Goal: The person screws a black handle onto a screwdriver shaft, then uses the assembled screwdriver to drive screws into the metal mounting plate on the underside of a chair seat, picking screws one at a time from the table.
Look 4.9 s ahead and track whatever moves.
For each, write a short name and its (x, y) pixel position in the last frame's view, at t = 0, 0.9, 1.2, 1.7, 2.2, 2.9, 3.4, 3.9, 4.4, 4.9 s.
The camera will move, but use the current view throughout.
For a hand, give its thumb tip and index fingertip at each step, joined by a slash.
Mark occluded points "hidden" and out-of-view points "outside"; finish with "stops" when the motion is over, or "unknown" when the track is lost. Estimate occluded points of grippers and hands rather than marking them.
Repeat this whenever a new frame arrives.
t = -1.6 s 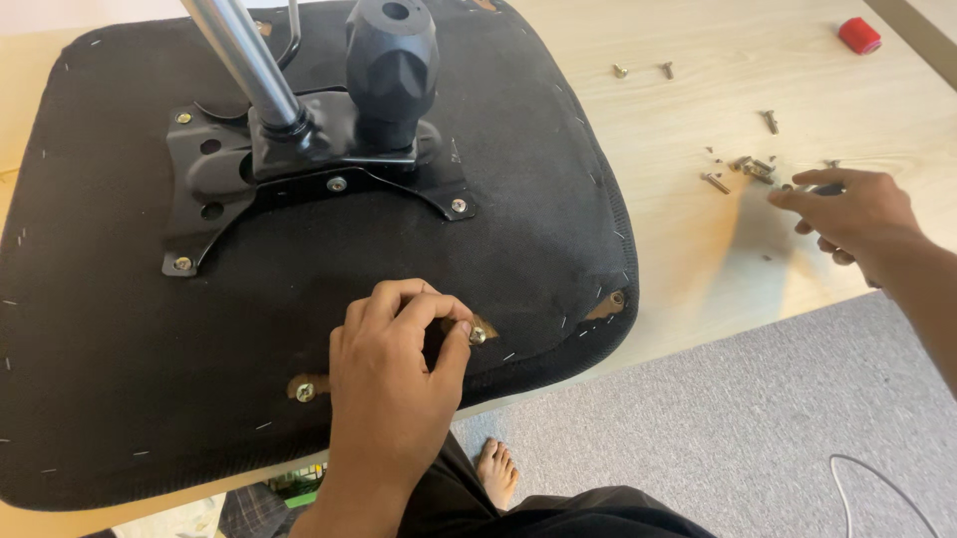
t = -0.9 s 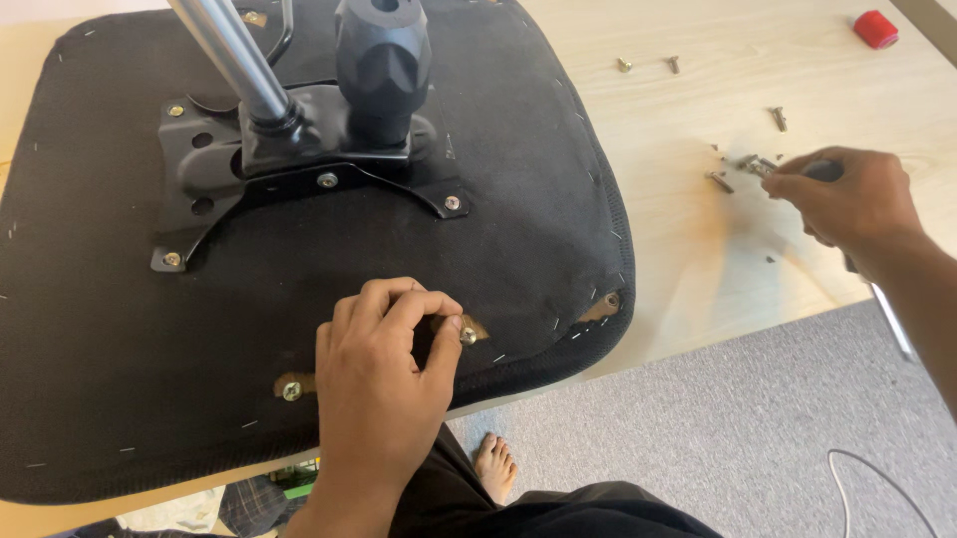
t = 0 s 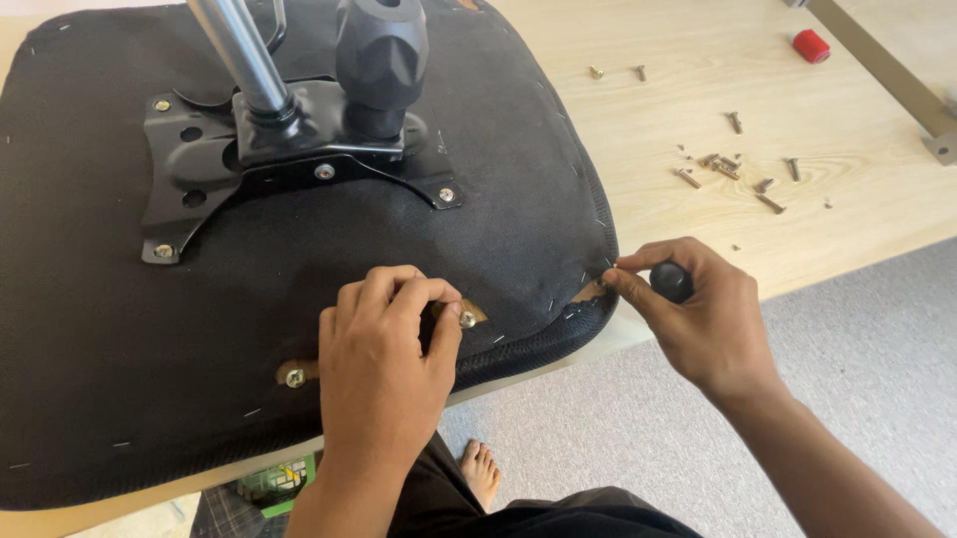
black-handled screwdriver: (671, 281) (657, 293) (679, 291) (790, 160) (825, 146) (766, 141) (755, 130) (737, 134) (719, 147) (740, 134)
small metal screw: (610, 273) (604, 276) (607, 276) (590, 284) stops
left hand: (459, 309)/(450, 304) (457, 306)/(448, 302) (454, 305)/(447, 302) (609, 301)/(580, 273) (609, 293)/(587, 286) (606, 291)/(587, 275) (601, 289)/(592, 271) stops
right hand: (616, 287)/(631, 282) (613, 300)/(622, 281) (617, 297)/(636, 268) (918, 112)/(819, 87) outside/(907, 112) (878, 85)/(838, 59) (918, 42)/(760, 39) (779, 78)/(773, 65) (768, 91)/(759, 78) (886, 40)/(730, 44)

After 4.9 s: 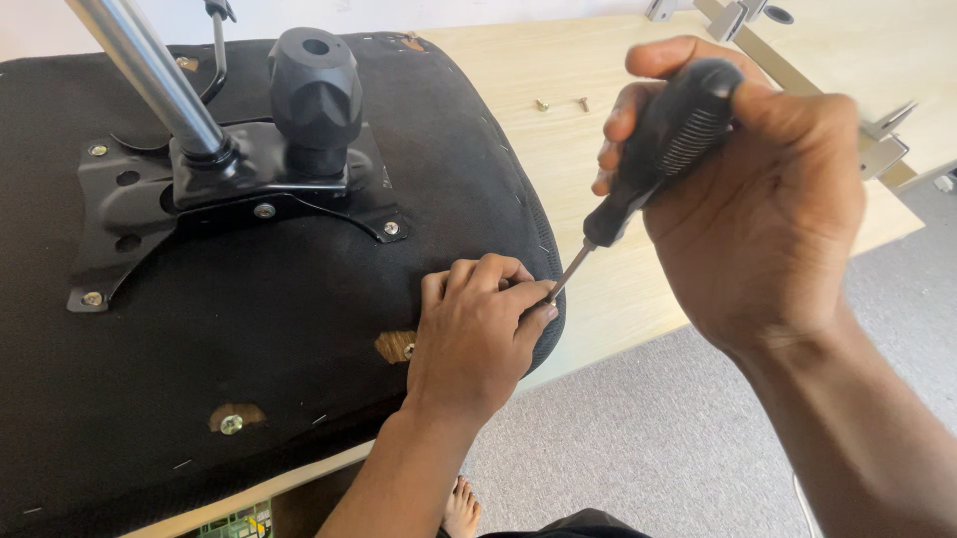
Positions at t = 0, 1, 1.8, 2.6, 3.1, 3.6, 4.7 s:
black-handled screwdriver: (655, 161) (650, 149) (627, 153) (643, 162) (627, 154) (637, 157) (651, 164)
left hand: (554, 311)/(550, 294) (605, 225)/(608, 199) (594, 226)/(607, 197) (641, 230)/(622, 190) (610, 237)/(610, 199) (610, 242)/(615, 217) (620, 248)/(614, 210)
right hand: (759, 83)/(641, 84) (718, 86)/(658, 73) (658, 117)/(650, 75) (641, 142)/(676, 97) (639, 150)/(658, 94) (649, 145)/(635, 109) (689, 132)/(657, 117)

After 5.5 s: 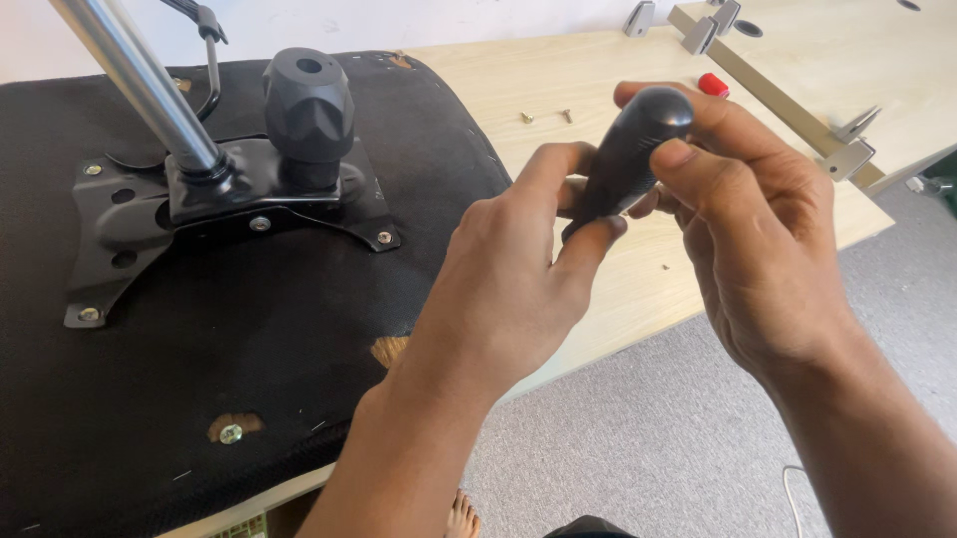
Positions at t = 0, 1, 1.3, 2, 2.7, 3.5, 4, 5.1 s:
black-handled screwdriver: (625, 161) (628, 160) (620, 157) (632, 160) (644, 157) (622, 170) (634, 172) (663, 188)
left hand: (618, 225)/(600, 174) (653, 207)/(602, 122) (634, 187)/(595, 80) (655, 213)/(596, 121) (644, 204)/(603, 114) (653, 209)/(596, 113) (661, 220)/(627, 165) (653, 218)/(615, 197)
right hand: (658, 162)/(629, 119) (627, 175)/(676, 131) (669, 161)/(650, 110) (680, 152)/(661, 103) (645, 154)/(636, 111) (629, 155)/(653, 127) (661, 184)/(643, 126) (661, 221)/(693, 161)

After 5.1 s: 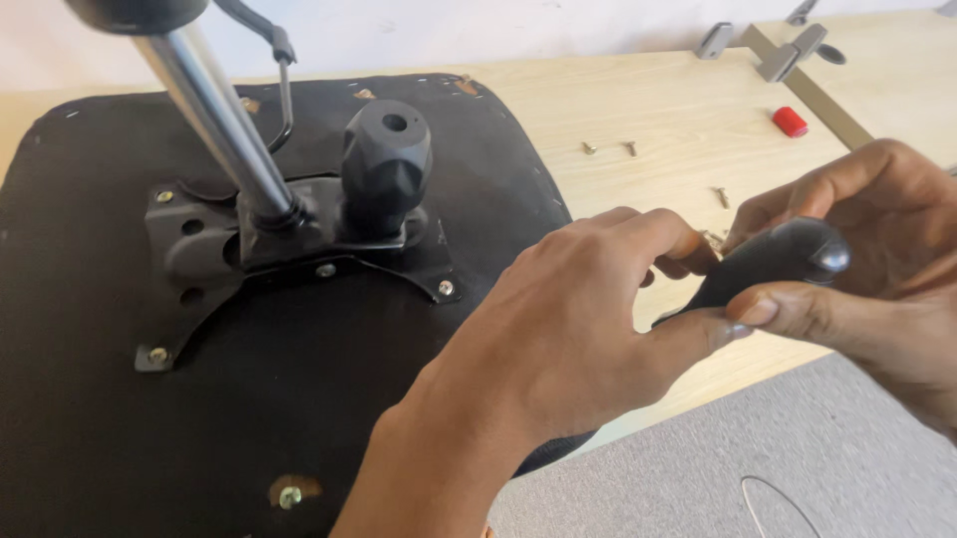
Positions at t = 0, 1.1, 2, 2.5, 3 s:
black-handled screwdriver: (755, 272) (717, 253) (708, 253) (720, 259) (711, 261)
left hand: (757, 327)/(699, 275) (711, 305)/(663, 239) (689, 319)/(636, 296) (705, 326)/(648, 285) (694, 329)/(648, 285)
right hand: (744, 300)/(787, 236) (738, 280)/(744, 223) (740, 295)/(711, 224) (728, 283)/(745, 201) (719, 288)/(710, 232)

